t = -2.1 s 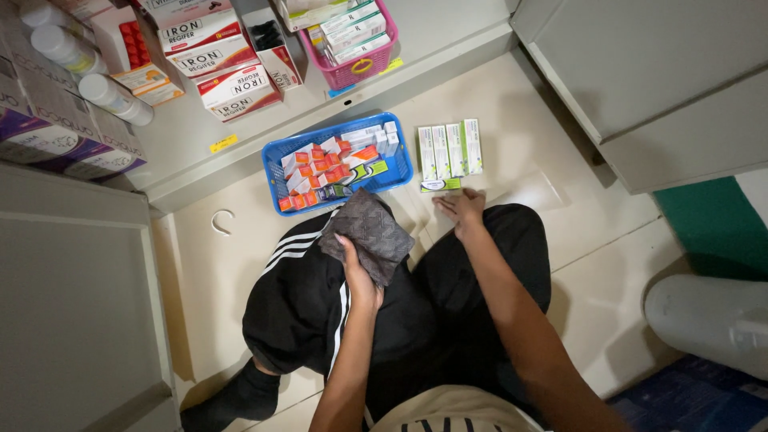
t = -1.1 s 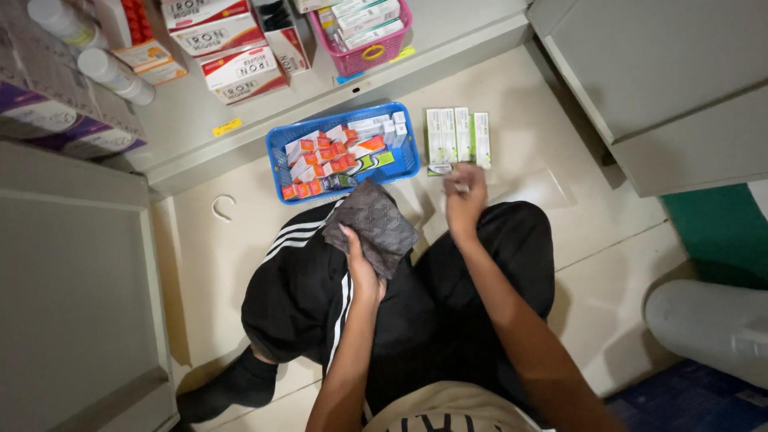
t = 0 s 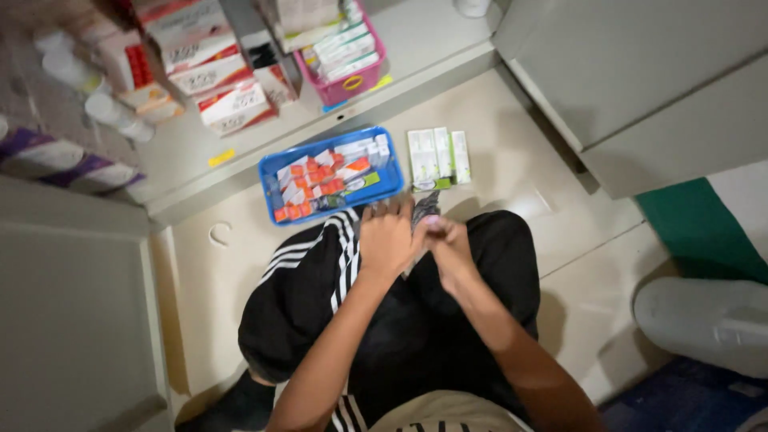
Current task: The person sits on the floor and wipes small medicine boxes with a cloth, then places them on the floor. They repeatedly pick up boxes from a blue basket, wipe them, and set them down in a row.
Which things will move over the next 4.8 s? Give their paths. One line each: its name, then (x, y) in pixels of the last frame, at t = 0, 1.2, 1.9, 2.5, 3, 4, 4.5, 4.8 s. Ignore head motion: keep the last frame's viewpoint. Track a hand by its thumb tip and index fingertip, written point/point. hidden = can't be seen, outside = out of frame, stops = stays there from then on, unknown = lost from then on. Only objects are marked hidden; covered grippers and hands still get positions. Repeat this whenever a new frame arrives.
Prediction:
dark grey cloth: (422, 211) (342, 234) (360, 244) (361, 244) (360, 242) (355, 239) (403, 199) (434, 213)
small lime-green medicine box: (361, 182) (361, 182) (361, 182) (361, 182) (361, 182) (353, 188) (399, 213) (440, 237)
left hand: (429, 222)/(409, 201) (309, 239)/(331, 225) (333, 247)/(346, 244) (332, 247)/(346, 247) (332, 248)/(345, 248) (330, 246)/(343, 245) (431, 230)/(420, 191) (449, 215)/(419, 234)
right hand: (418, 240)/(415, 228) (461, 194)/(467, 194) (456, 185)/(458, 183) (454, 191)/(460, 182) (398, 174)/(402, 168) (353, 184)/(371, 173) (422, 208)/(418, 197) (434, 247)/(436, 231)

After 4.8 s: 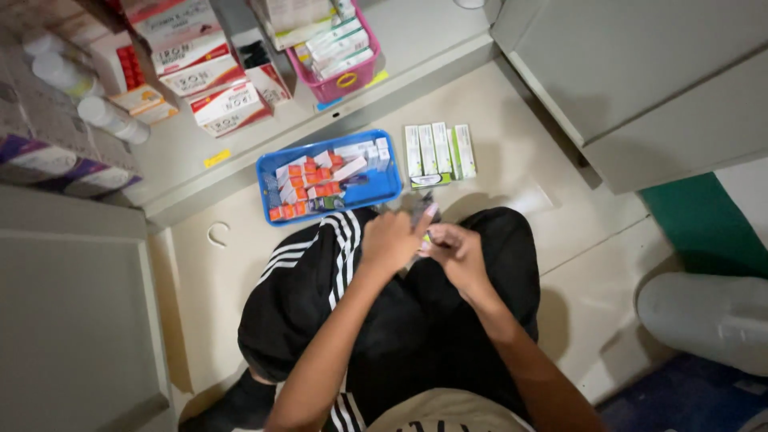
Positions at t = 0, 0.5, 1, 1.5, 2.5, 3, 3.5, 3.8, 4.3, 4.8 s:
dark grey cloth: (420, 216) (395, 208) (357, 227) (357, 227) (336, 239) (429, 213) (400, 226) (397, 232) (348, 245) (348, 243)
small lime-green medicine box: (426, 241) (414, 227) (430, 180) (428, 188) (427, 190) (427, 190) (427, 190) (427, 190) hidden hidden
small lime-green medicine box: hidden hidden hidden (348, 174) (353, 176) (445, 228) (424, 242) (407, 232) (430, 190) (425, 189)
left hand: (435, 219)/(407, 238) (374, 215)/(390, 212) (336, 238)/(339, 231) (338, 240)/(341, 231) (316, 250)/(314, 244) (439, 223)/(425, 197) (379, 199)/(392, 219) (364, 228)/(396, 217) (314, 247)/(337, 235) (317, 245)/(338, 235)
right hand: (422, 251)/(423, 234) (427, 242)/(433, 238) (455, 184)/(455, 177) (449, 191)/(454, 188) (365, 181)/(366, 173) (432, 231)/(427, 233) (430, 249)/(432, 238) (426, 246)/(428, 237) (454, 189)/(451, 181) (452, 188)/(460, 185)

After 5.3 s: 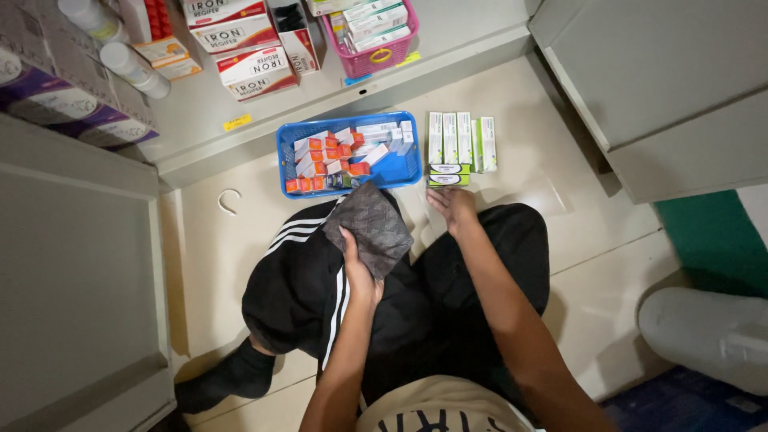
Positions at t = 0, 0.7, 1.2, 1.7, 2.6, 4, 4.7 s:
dark grey cloth: (371, 228) (328, 278) (393, 199) (419, 249) (421, 210) (288, 260) (283, 234)
small lime-green medicine box: hidden (334, 176) (417, 204) (441, 242) (446, 212) (450, 193) (450, 193)
small lime-green medicine box: hidden hidden (345, 180) (345, 180) (345, 180) (347, 169) (371, 169)
left hand: (340, 225)/(357, 218) (296, 290)/(318, 270) (403, 231)/(392, 193) (449, 239)/(419, 243) (404, 213)/(410, 201) (252, 277)/(270, 263) (279, 262)/(295, 265)
right hand: (448, 192)/(445, 186) (345, 180)/(344, 169) (427, 202)/(419, 185) (447, 235)/(461, 195) (472, 217)/(465, 212) (348, 172)/(363, 165) (390, 172)/(392, 155)

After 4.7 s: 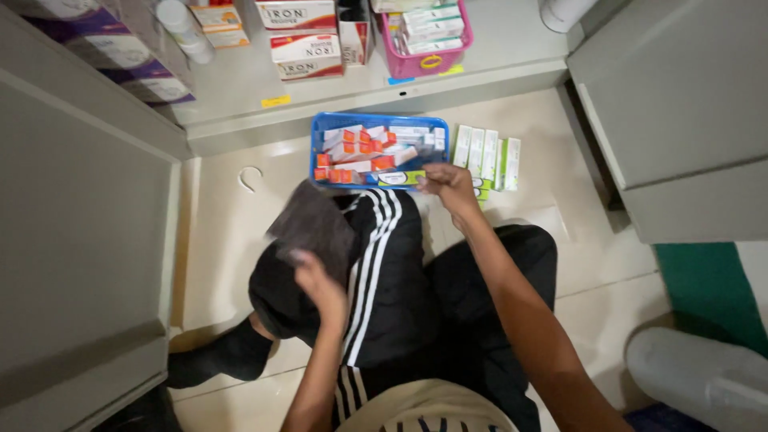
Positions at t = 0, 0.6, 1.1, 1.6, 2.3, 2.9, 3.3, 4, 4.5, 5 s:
dark grey cloth: (312, 228) (436, 284) (474, 264) (393, 234) (393, 227) (392, 227) (384, 222) (452, 256) (424, 232) (412, 235)
small lime-green medicine box: (401, 179) (448, 267) (460, 229) (469, 203) stops
white medicine box with turquoise end: hidden hidden hidden hidden (445, 140) (432, 149) (443, 162) (497, 256) (523, 209) (507, 185)
left hand: (305, 255)/(317, 260) (463, 245)/(433, 263) (454, 301)/(483, 257) (377, 230)/(376, 233) (376, 230)/(374, 230) (384, 232)/(377, 232) (373, 235)/(370, 232) (479, 239)/(459, 240) (417, 194)/(406, 207) (400, 205)/(389, 219)
right hand: (419, 184)/(424, 168) (461, 271)/(461, 253) (475, 290)/(510, 246) (488, 207)/(495, 202) (470, 196)/(486, 180) (435, 162)/(437, 146) (450, 170)/(454, 156) (504, 266)/(514, 251) (536, 223)/(539, 210) (518, 197)/(520, 183)

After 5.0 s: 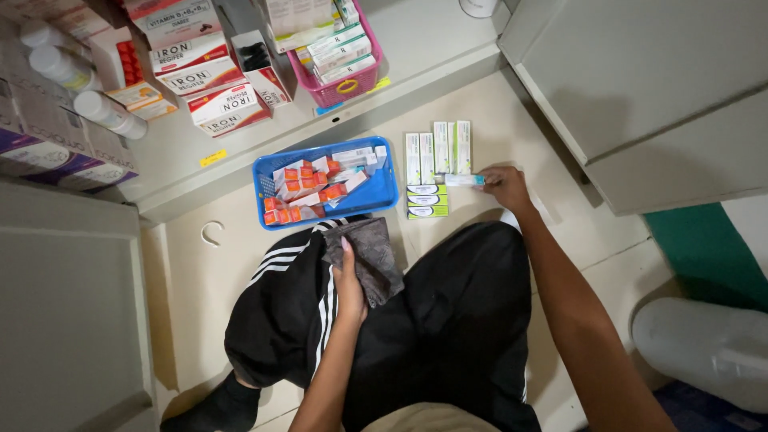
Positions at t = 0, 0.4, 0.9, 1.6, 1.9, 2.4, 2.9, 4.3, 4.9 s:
dark grey cloth: (367, 258) (365, 256) (366, 258) (367, 257) (365, 258) (365, 257) (364, 255) (393, 232) (344, 229)
white medicine box with turquoise end: (466, 180) (465, 180) (453, 177) (451, 178) (448, 179) (446, 177) (451, 182) stops
white medicine box with turquoise end: hidden hidden hidden hidden hidden (368, 160) (368, 160) (413, 248) (469, 191)
left hand: (344, 233)/(345, 245) (343, 231)/(341, 238) (345, 234)/(345, 239) (346, 237)/(347, 237) (344, 236)/(344, 238) (344, 233)/(343, 238) (346, 234)/(344, 237) (382, 213)/(392, 216) (299, 234)/(325, 216)
right hand: (480, 190)/(478, 175) (480, 190)/(478, 174) (471, 189)/(473, 163) (464, 173)/(466, 158) (463, 171)/(466, 151) (447, 164)/(460, 152) (408, 156)/(409, 140) (424, 265)/(429, 251) (484, 204)/(491, 199)

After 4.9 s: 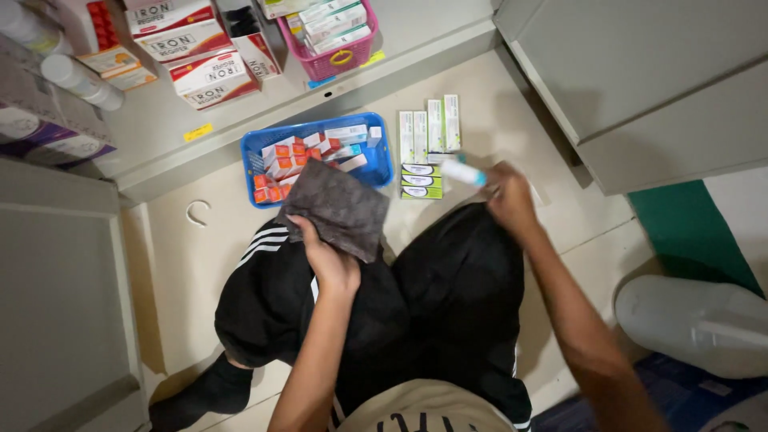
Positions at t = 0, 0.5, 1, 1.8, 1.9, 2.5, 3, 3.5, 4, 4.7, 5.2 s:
dark grey cloth: (336, 208) (349, 232) (347, 231) (346, 230) (348, 230) (349, 228) (424, 196) (412, 244) (373, 237) (376, 233) (376, 231)
white medicine box with turquoise end: (464, 173) (454, 157) stops
white medicine box with turquoise end: (374, 134) (374, 134) (374, 134) (374, 134) (374, 134) (373, 135) (444, 208) (426, 263) (476, 174) (457, 168) (455, 168)
left hand: (289, 212)/(316, 194) (315, 227)/(325, 226) (312, 228)/(327, 226) (312, 230)/(322, 220) (312, 229)/(322, 221) (325, 217)/(321, 220) (445, 214)/(423, 174) (429, 221)/(417, 236) (342, 208)/(347, 216) (346, 204)/(348, 214) (345, 205)/(348, 209)
right hand: (479, 186)/(486, 181) (471, 166)/(473, 148) (463, 168)/(469, 155) (459, 164)/(465, 150) (461, 167)/(466, 145) (377, 144)/(379, 130) (427, 216)/(432, 213) (434, 274)/(438, 262) (489, 187)/(495, 182) (480, 181)/(482, 167) (370, 148)/(366, 131)

